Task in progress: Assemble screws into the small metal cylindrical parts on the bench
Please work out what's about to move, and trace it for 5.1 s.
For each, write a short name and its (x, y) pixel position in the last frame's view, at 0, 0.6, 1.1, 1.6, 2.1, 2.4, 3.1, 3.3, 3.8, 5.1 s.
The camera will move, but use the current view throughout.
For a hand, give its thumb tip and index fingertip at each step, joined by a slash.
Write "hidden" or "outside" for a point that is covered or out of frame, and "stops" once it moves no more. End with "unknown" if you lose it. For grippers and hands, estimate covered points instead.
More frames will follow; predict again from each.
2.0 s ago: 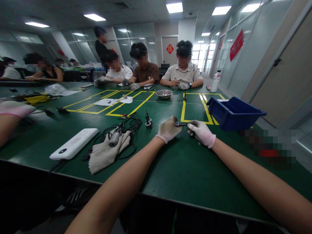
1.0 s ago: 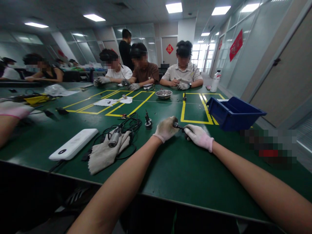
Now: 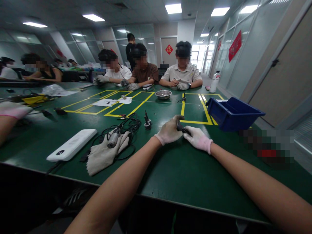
metal cylindrical part with shaft: (181, 128) (194, 133) (193, 125) (186, 124) (182, 125) (179, 124) (177, 124) (177, 124) (176, 124) (176, 128)
left hand: (180, 131)/(184, 118) (190, 134)/(194, 123) (183, 124)/(184, 117) (186, 127)/(186, 116) (181, 124)/(178, 116) (181, 123)/(178, 115) (181, 124)/(178, 116) (181, 124)/(179, 117) (180, 124)/(178, 119) (180, 131)/(178, 125)
right hand: (185, 134)/(183, 134) (188, 137)/(185, 136) (185, 128)/(186, 134) (184, 131)/(186, 135) (191, 122)/(185, 124) (194, 119)/(186, 123) (197, 117)/(186, 122) (197, 117)/(186, 122) (198, 116)/(187, 121) (199, 116)/(187, 121)

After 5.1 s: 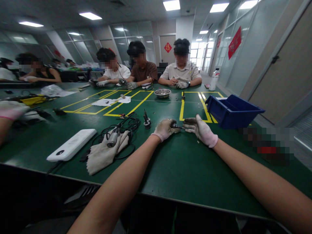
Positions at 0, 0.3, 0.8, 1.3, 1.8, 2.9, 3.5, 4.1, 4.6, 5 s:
metal cylindrical part with shaft: (175, 126) (175, 126) (176, 121) (182, 125) (193, 124) (196, 119) stops
metal cylindrical part with shaft: (147, 122) (147, 122) (147, 122) (147, 122) hidden (155, 117) (182, 132) (187, 127) (187, 126) (173, 140)
metal cylindrical part with shaft: (146, 116) (146, 116) (146, 116) (146, 116) hidden hidden (176, 124) (171, 128) (165, 125) (167, 126)
left hand: (180, 130)/(177, 123) (179, 130)/(177, 124) (181, 125)/(177, 122) (185, 131)/(186, 124) (166, 109)/(155, 99) (161, 117)/(160, 119) (187, 125)/(187, 127) (170, 114)/(178, 122) (163, 120)/(166, 120) unknown
right hand: (198, 114)/(186, 120) (199, 114)/(187, 120) (195, 117)/(188, 119) (186, 126)/(182, 122) (194, 119)/(192, 118) (195, 123)/(202, 120) (182, 140)/(183, 133) (189, 125)/(189, 131) (190, 125)/(191, 131) (176, 144)/(178, 142)

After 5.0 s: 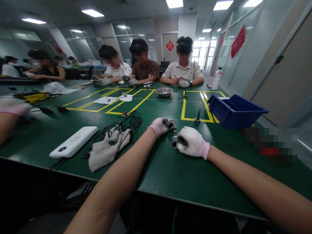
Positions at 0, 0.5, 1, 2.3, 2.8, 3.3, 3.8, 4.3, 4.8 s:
metal cylindrical part with shaft: (175, 139) (176, 140) (180, 133) (183, 130) (186, 122) (185, 124) (188, 124) stops
metal cylindrical part with shaft: (169, 125) (172, 127) (175, 126) hidden (174, 123) (171, 124) (174, 125) (176, 125) (176, 124)
right hand: (178, 144)/(180, 141) (178, 146)/(181, 141) (182, 139)/(183, 135) (187, 131)/(186, 132) (193, 122)/(187, 127) (190, 122)/(186, 129) (194, 122)/(188, 129) (197, 121)/(190, 126) (194, 124)/(191, 116)

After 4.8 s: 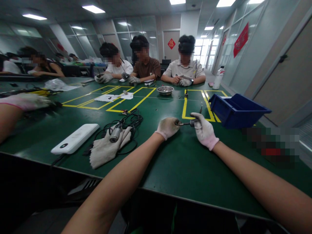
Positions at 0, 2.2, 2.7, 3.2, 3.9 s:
metal cylindrical part with shaft: (200, 112) (200, 112) (200, 112) (200, 112) (197, 120)
metal cylindrical part with shaft: (191, 124) (189, 123) (184, 125) (176, 118) hidden
metal cylindrical part with shaft: (177, 123) (183, 125) (177, 121) (172, 118) hidden
left hand: (180, 125)/(180, 126) (188, 134)/(190, 127) unknown
right hand: (195, 122)/(192, 115) (188, 126)/(190, 120) (187, 128)/(185, 122) (186, 132)/(184, 121) (190, 125)/(191, 126)

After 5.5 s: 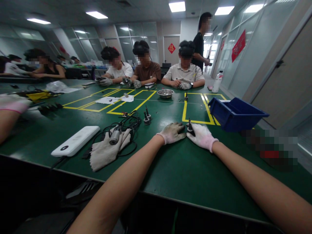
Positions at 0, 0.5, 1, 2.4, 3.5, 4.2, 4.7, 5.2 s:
left hand: (187, 135)/(187, 127) (187, 126)/(187, 117) (191, 125)/(192, 127) (192, 124)/(193, 126) (190, 120)/(189, 122) (189, 120)/(188, 123) (190, 121)/(191, 121) (189, 121)/(186, 123)
right hand: (188, 133)/(188, 126) (188, 134)/(189, 128) (186, 136)/(189, 133) (186, 136)/(190, 132) (186, 136)/(188, 131) stops

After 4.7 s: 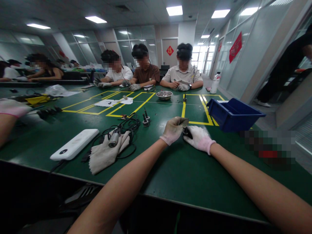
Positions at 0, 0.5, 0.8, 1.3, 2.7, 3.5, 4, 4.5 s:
left hand: (188, 122)/(189, 122) (187, 122)/(184, 125) (185, 120)/(183, 122) (186, 120)/(184, 121) (185, 119)/(183, 120) (188, 129)/(189, 126) (189, 126)/(190, 127) (190, 127)/(187, 129)

